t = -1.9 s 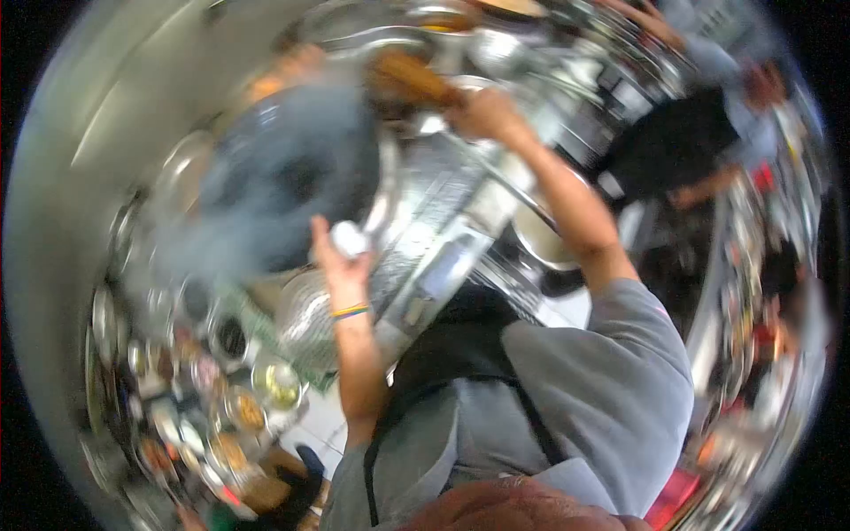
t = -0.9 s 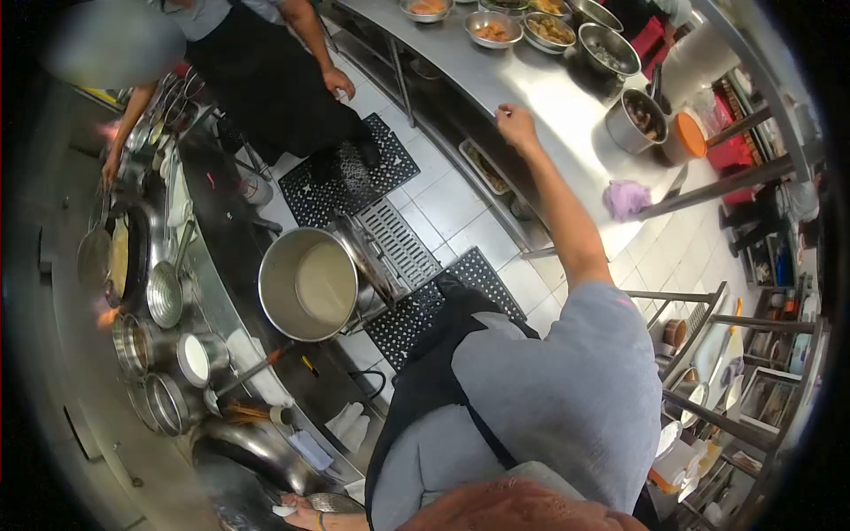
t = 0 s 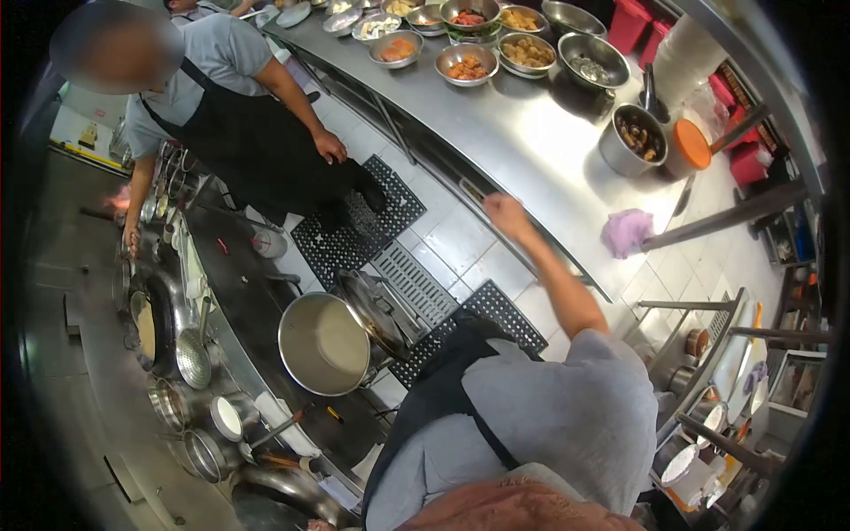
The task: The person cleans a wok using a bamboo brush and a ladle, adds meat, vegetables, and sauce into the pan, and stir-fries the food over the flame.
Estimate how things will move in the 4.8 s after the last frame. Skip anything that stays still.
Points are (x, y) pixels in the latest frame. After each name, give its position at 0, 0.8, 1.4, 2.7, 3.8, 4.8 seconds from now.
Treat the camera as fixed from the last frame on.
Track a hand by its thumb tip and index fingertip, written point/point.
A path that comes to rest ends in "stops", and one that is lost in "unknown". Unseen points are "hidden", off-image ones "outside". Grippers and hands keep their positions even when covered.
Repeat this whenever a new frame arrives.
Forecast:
large black wok: (276, 512) (274, 513) (276, 509) (291, 521) stops
white cloth: hidden hidden hidden (342, 530) outside outside
shallow steel bowl: (526, 52) (538, 87) (569, 140) (259, 485) (235, 470) (549, 90)
small white plate: (523, 72) (533, 111) (559, 168) hidden (567, 150) (567, 150)
left hand: (308, 481)/(308, 474) (320, 453)/(319, 448) (308, 448)/(307, 443) (337, 530)/(337, 530) outside outside
right hand: (488, 206)/(487, 205) (540, 114)/(551, 106) (579, 163)/(574, 165) (259, 479)/(243, 470) (255, 449)/(252, 444) (528, 110)/(520, 108)

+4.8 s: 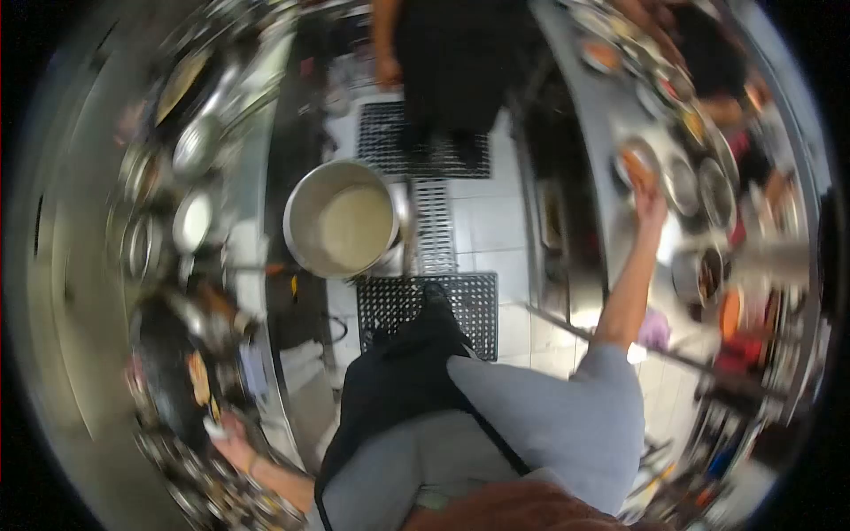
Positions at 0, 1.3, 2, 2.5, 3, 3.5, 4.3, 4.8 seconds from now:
large black wok: (175, 376) (172, 356) stops
long-handled steel ladle: (239, 268) (144, 358) (171, 426) (170, 428) (146, 406) (148, 333) (180, 312) (181, 316)
white cloth: (215, 427) (200, 395) (324, 510) (328, 517) (274, 484) (201, 397) (265, 402) (276, 406)
left hand: (225, 417)/(215, 412) (190, 394)/(194, 392) (310, 515)/(314, 508) (315, 523)/(318, 516) (265, 487)/(261, 480) (188, 412)/(191, 396) (275, 402)/(261, 409) (269, 470)/(267, 469)
right hand: (656, 184)/(651, 177) (173, 408)/(176, 403) (178, 451)/(179, 447) (169, 453)/(170, 453) (141, 435)/(149, 441) (150, 358)/(155, 356) (207, 345)/(198, 335) (207, 349)/(194, 340)

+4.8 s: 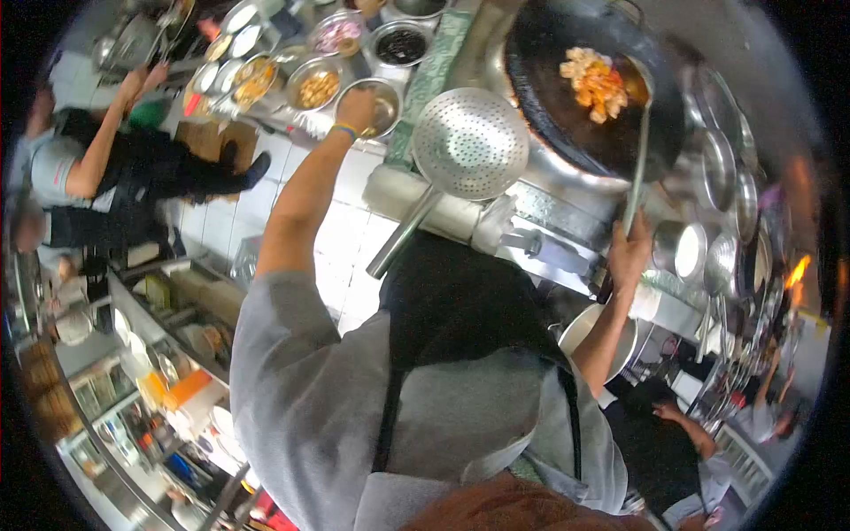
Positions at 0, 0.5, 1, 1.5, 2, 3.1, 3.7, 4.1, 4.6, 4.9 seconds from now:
long-handled steel ladle: (641, 157) (644, 155) (639, 152) (641, 160) (746, 160) (754, 124) (763, 173) (789, 272) (731, 311) (695, 319)
left hand: (368, 106)/(368, 102) (481, 54)/(476, 30) (333, 79)/(327, 78) (303, 71)/(298, 69) (609, 68)/(606, 40) (469, 162)/(450, 143) (571, 179)/(560, 155) (603, 210)/(609, 198) (642, 280)/(648, 277) (665, 270)/(683, 262)
right hand: (620, 222)/(634, 205) (607, 223)/(621, 209) (613, 223)/(632, 213) (603, 239)/(614, 227) (733, 160)/(730, 161) (749, 131)/(746, 135) (765, 175)/(765, 181) (794, 274)/(791, 273) (719, 344)/(710, 348) (659, 356)/(675, 351)

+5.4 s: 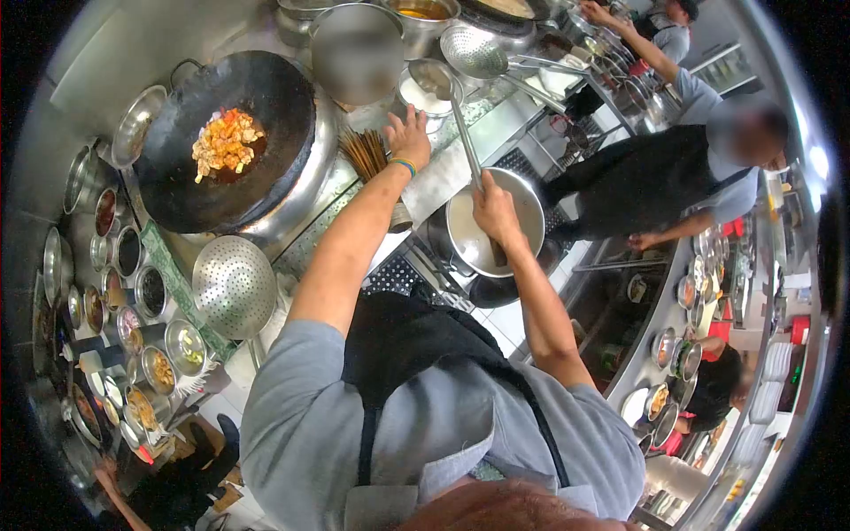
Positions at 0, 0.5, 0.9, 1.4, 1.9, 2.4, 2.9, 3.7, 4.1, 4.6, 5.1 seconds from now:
large black wok: (227, 142) (227, 142) (227, 142) (227, 142) (227, 142) (227, 142) (224, 145) (229, 166) (218, 154) (228, 157) (226, 166)
long-handled steel ladle: (464, 137) (463, 135) (461, 133) (465, 134) (461, 120) (465, 132) (470, 115) (273, 137) (279, 192) (315, 162) (280, 139)
left hand: (420, 136)/(422, 113) (421, 138)/(422, 114) (419, 137)/(420, 111) (443, 111)/(432, 84) (617, 408)/(550, 376) (554, 314)/(447, 315) (270, 200)/(255, 208) (285, 218)/(281, 231) (266, 202)/(265, 212) (280, 202)/(280, 215) (301, 230)/(300, 241)
right hand: (476, 194)/(479, 180) (475, 192)/(481, 173) (482, 192)/(485, 173) (476, 187)/(483, 171) (482, 188)/(479, 178) (480, 178)/(476, 178) (503, 155)/(499, 161) (328, 172)/(323, 174) (360, 191)/(333, 175) (435, 169)/(407, 148) (349, 154)/(332, 132)

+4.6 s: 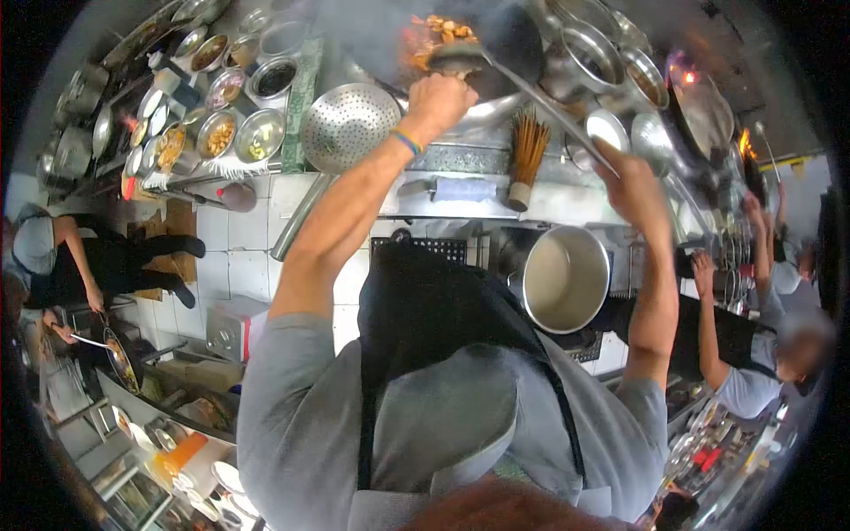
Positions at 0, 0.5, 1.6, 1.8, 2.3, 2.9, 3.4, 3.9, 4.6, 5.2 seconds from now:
large black wok: (445, 42) (445, 43) (434, 34) (434, 34) (434, 34) (409, 27) (421, 50) (423, 53) (441, 40) (440, 33)
long-handled steel ladle: (531, 93) (514, 60) (489, 66) (516, 63) (512, 78) (556, 107) (530, 107) (501, 51) (493, 85) (598, 48)
white cloth: hidden hidden (334, 186) (304, 176) (415, 137) (417, 77) (454, 96) (431, 142) (439, 103) (435, 110)
left hand: (471, 97)/(459, 106) (469, 127)/(457, 135) (318, 170)/(343, 151) (264, 163)/(314, 128) (404, 116)/(435, 118) (446, 89)/(442, 67) (464, 80)/(465, 84) (437, 119)/(438, 120) (443, 83)/(447, 85) (433, 96)/(435, 98)
right hand: (602, 172)/(596, 142) (550, 114)/(550, 91) (538, 109)/(531, 84) (546, 150)/(551, 127) (526, 137)/(534, 120) (605, 175)/(596, 136) (575, 148)/(558, 118) (546, 119)/(537, 83) (537, 131)/(528, 103) (617, 110)/(620, 79)

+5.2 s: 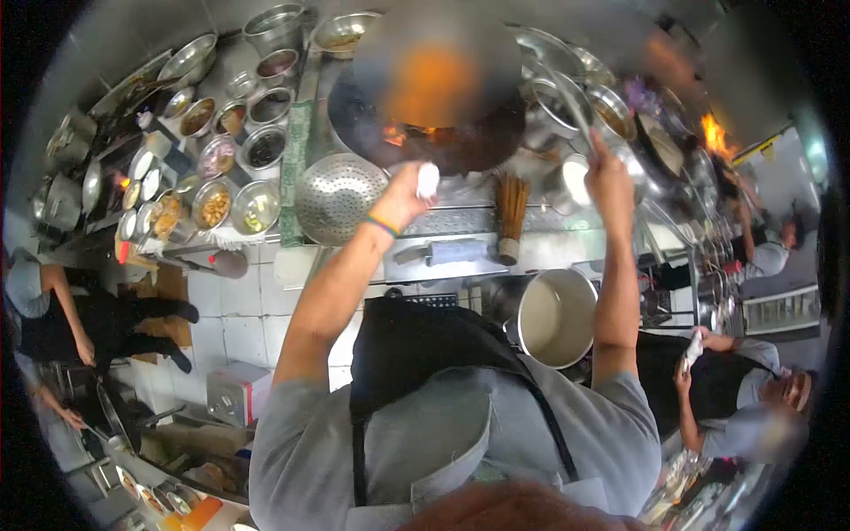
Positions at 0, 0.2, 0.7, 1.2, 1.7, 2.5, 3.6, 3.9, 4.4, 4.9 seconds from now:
large black wok: (428, 106) (427, 102) (425, 112) (424, 112) (427, 128) (470, 141) (587, 434) (572, 466) (575, 462) (583, 458)
long-handled steel ladle: (571, 106) (622, 102) (607, 110) (526, 175) (506, 135) (498, 190) (598, 513) outside outside outside
white cloth: (426, 181) (439, 159) (420, 200) (433, 178) (424, 219) (420, 229) (494, 383) (494, 412) (501, 418) (508, 412)
left hand: (423, 166)/(425, 169) (437, 142)/(442, 147) (423, 181)/(422, 183) (433, 155)/(440, 160) (428, 195)/(428, 202) (428, 211)/(429, 216) (497, 388)/(491, 389) (500, 419)/(497, 422) (507, 425)/(505, 423) (516, 419)/(512, 420)
right hand: (592, 163)/(592, 133) (628, 150)/(627, 134) (616, 152)/(618, 136) (578, 211)/(566, 184) (520, 184)/(523, 162) (516, 207)/(512, 215) outside/(565, 524) outside outside outside

